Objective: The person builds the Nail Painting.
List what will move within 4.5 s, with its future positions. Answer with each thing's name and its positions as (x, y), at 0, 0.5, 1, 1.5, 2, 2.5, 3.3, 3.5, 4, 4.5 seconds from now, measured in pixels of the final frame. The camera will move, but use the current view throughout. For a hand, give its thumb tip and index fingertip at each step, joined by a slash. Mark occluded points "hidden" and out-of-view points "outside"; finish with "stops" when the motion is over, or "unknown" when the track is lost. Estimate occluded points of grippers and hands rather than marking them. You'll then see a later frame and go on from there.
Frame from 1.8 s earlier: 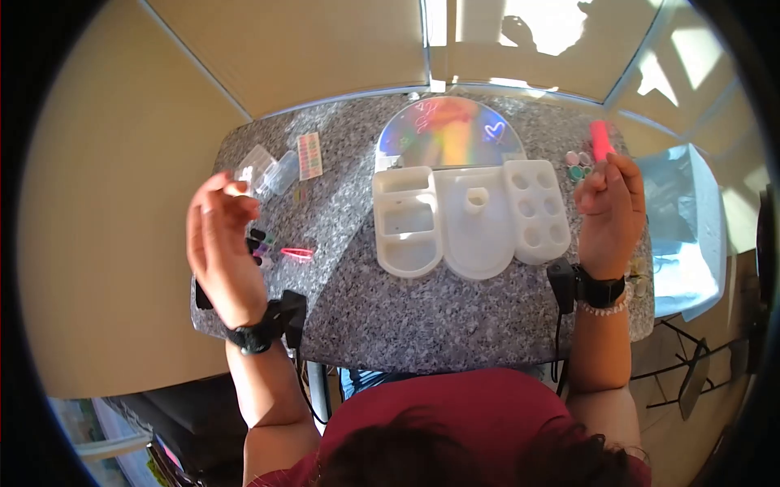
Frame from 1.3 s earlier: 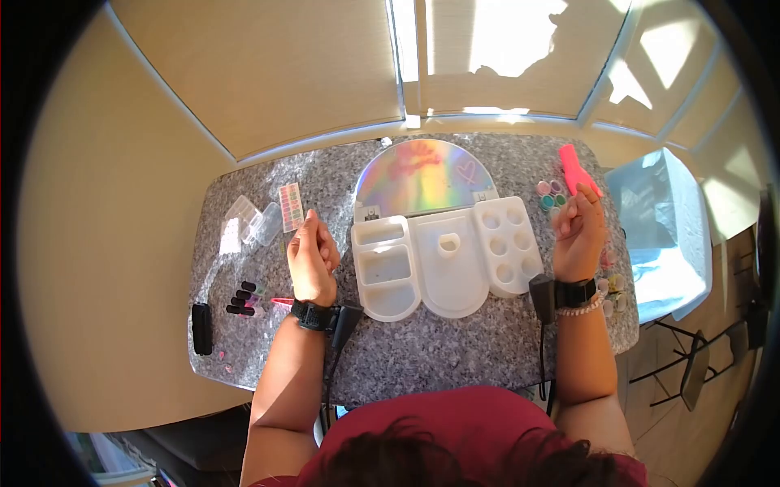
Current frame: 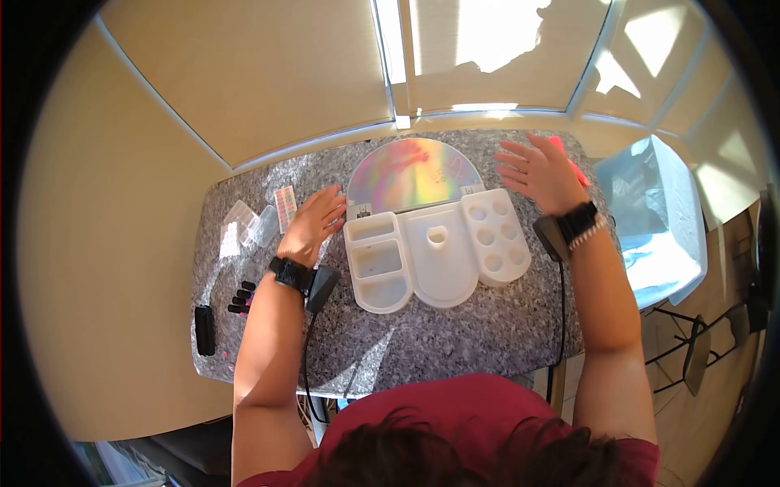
pink glitter pot: hidden hidden hidden hidden hidden (523, 170) (475, 201) stops
purple glitter pot: hidden hidden hidden hidden hidden hidden hidden (535, 176) (519, 169) (494, 186)
left hand: (325, 185)/(334, 183) (362, 196)/(365, 182) (340, 207)/(339, 185) (351, 218)/(353, 211) (349, 208)/(348, 200) (359, 228)/(358, 210) (355, 232)/(360, 218) stops
right hand: (532, 132)/(501, 144) (495, 150)/(487, 153) (503, 171)/(507, 163) (505, 189)/(509, 184) (504, 180)/(503, 171) (522, 175)/(520, 167) (517, 172)/(521, 165) (536, 177)/(540, 171) (514, 178)/(516, 170) (497, 193)/(491, 172)

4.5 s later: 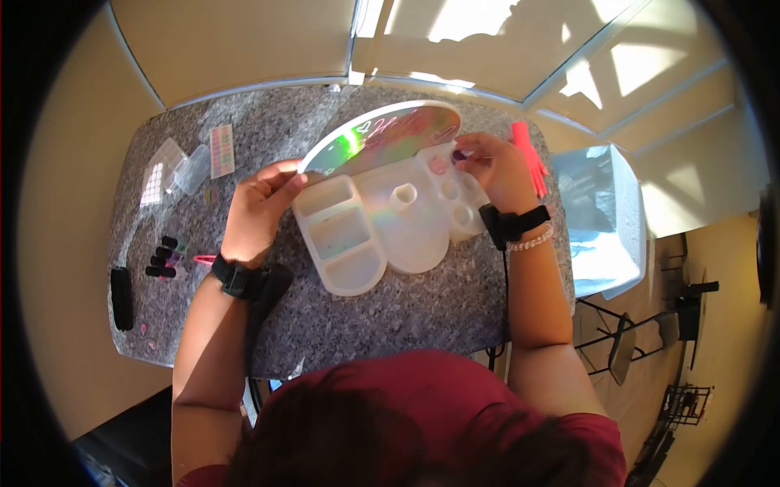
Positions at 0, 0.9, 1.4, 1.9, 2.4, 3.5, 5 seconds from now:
blue glitter pot: (497, 173) (497, 173) (497, 171) (497, 169) (448, 189) (447, 198) (447, 198)
right hand: (463, 162)/(461, 140) (499, 159)/(501, 147) (493, 168)/(493, 158) (496, 172)/(498, 157) (450, 200)/(448, 181) (472, 191)/(469, 176) (498, 188)/(498, 173)

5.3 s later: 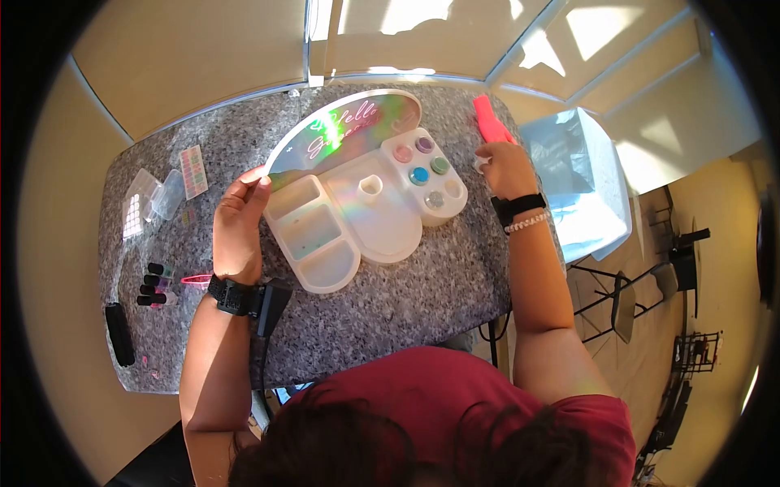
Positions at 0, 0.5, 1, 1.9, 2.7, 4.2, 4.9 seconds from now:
white glitter pot: (481, 162) (455, 190) (452, 196) (448, 208) stops
pink nail polish bottle: (146, 300) (146, 300) (146, 300) (148, 300) (271, 184) (279, 253) (279, 253)
magenta nail polish bottle: (151, 290) (151, 290) (151, 290) (151, 290) (151, 290) (131, 284) (298, 242)
left hand: (263, 178)/(268, 166) (261, 176)/(267, 166) (261, 174)/(263, 159) (146, 301)/(138, 292) (273, 193)/(267, 171) (121, 287)/(114, 279) (210, 244)/(186, 217)
right hand: (485, 159)/(480, 151) (464, 187)/(466, 174) (453, 195)/(454, 184) (494, 139)/(483, 131) (483, 185)/(473, 179) (471, 197)/(463, 188) (308, 244)/(310, 234)

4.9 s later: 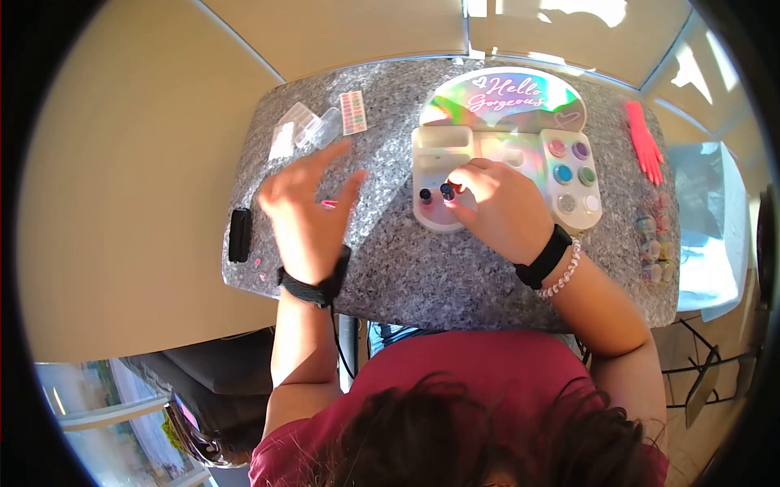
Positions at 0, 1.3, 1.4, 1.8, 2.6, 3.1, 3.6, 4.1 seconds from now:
left hand: (364, 173)/(346, 144) (445, 208)/(436, 181) (446, 207)/(435, 177) (430, 196)/(412, 167) (421, 202)/(407, 171) (417, 199)/(405, 170) (405, 187)/(401, 164) (306, 179)/(292, 170)
right hand: (456, 197)/(460, 189) (459, 212)/(458, 181) (460, 212)/(460, 182) (462, 205)/(463, 182) (457, 207)/(461, 190) (457, 202)/(460, 188) (463, 199)/(459, 175) (462, 194)/(458, 160)

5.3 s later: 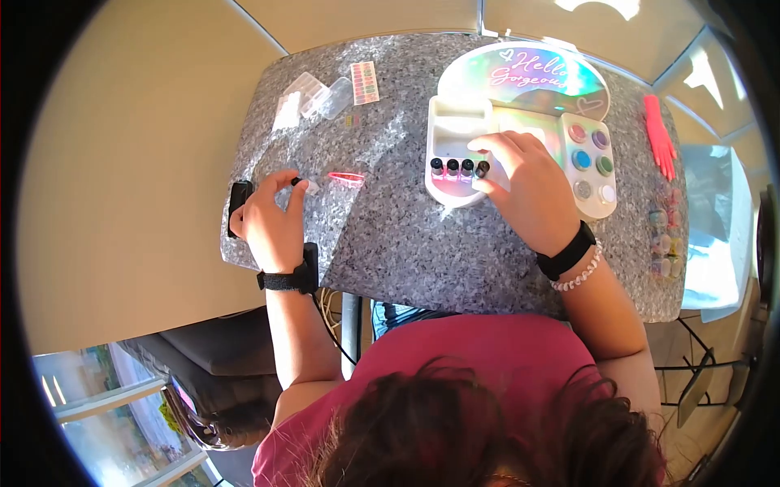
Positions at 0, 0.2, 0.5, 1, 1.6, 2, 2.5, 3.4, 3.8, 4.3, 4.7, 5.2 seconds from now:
white nail polish bottle: (305, 185) (319, 175) (448, 185) (455, 182) stops
pink tweezers: (346, 178) (346, 178) (346, 178) (346, 178) (460, 190) (488, 186) (514, 197) stops
green nail foil roll: (675, 268) (675, 268) (675, 268) (675, 268) (675, 268) (675, 268) (675, 268) (675, 272) (661, 268) (595, 237) stops
left hand: (303, 179)/(287, 172) (314, 170)/(304, 165) (448, 189)/(448, 178) (353, 166)/(347, 151) (443, 178)/(442, 165) (408, 163)/(401, 145) (415, 161)/(403, 132) (607, 216)/(618, 198) (629, 258)/(633, 243) (606, 229)/(607, 222) (598, 232)/(604, 220) (598, 232)/(605, 219)
right hand: (488, 175)/(482, 147) (498, 172)/(495, 132) (510, 179)/(515, 145) (513, 188)/(517, 158) (482, 203)/(488, 182) (502, 190)/(504, 182) (532, 192)/(542, 175) (679, 272)/(679, 273) (667, 284)/(668, 276) (681, 255)/(685, 238) (676, 243)/(681, 227) (674, 243)/(678, 233)

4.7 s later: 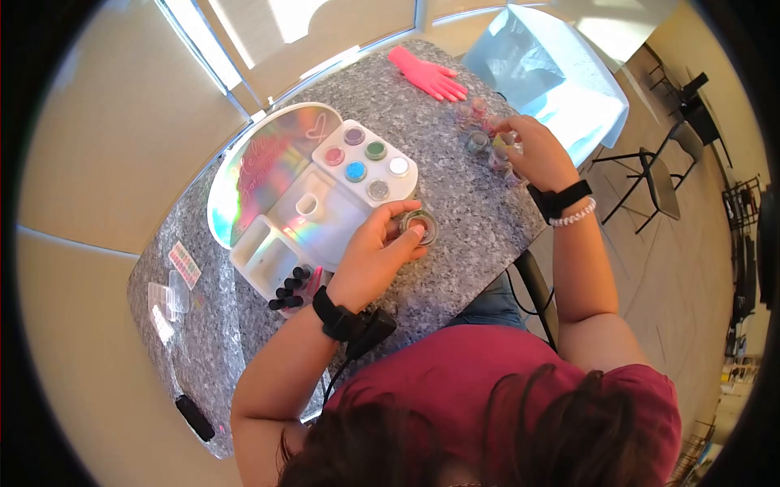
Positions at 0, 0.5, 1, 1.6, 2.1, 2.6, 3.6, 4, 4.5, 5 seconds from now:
yellow nail foil roll: (506, 142) (504, 140) (420, 235) (423, 234) (419, 233) (421, 228) hidden hidden hidden hidden
pink nail foil roll: (490, 124) (490, 124) (490, 124) (490, 124) (490, 124) (490, 124) (425, 233) (427, 233) (421, 229) (413, 229)
left hand: (415, 225)/(418, 205) (415, 226)/(418, 204) (415, 228)/(417, 202) (406, 219)/(407, 196) (410, 222)/(410, 198) (426, 234)/(423, 209) (419, 246)/(415, 206) stops
right hand: (507, 144)/(501, 126) (510, 143)/(505, 131) (441, 247)/(422, 215) (440, 244)/(424, 226) (431, 237)/(421, 217) (491, 121)/(497, 100) (429, 237)/(421, 225) (429, 236)/(424, 225) (424, 234)/(423, 227) (422, 235)/(424, 228)

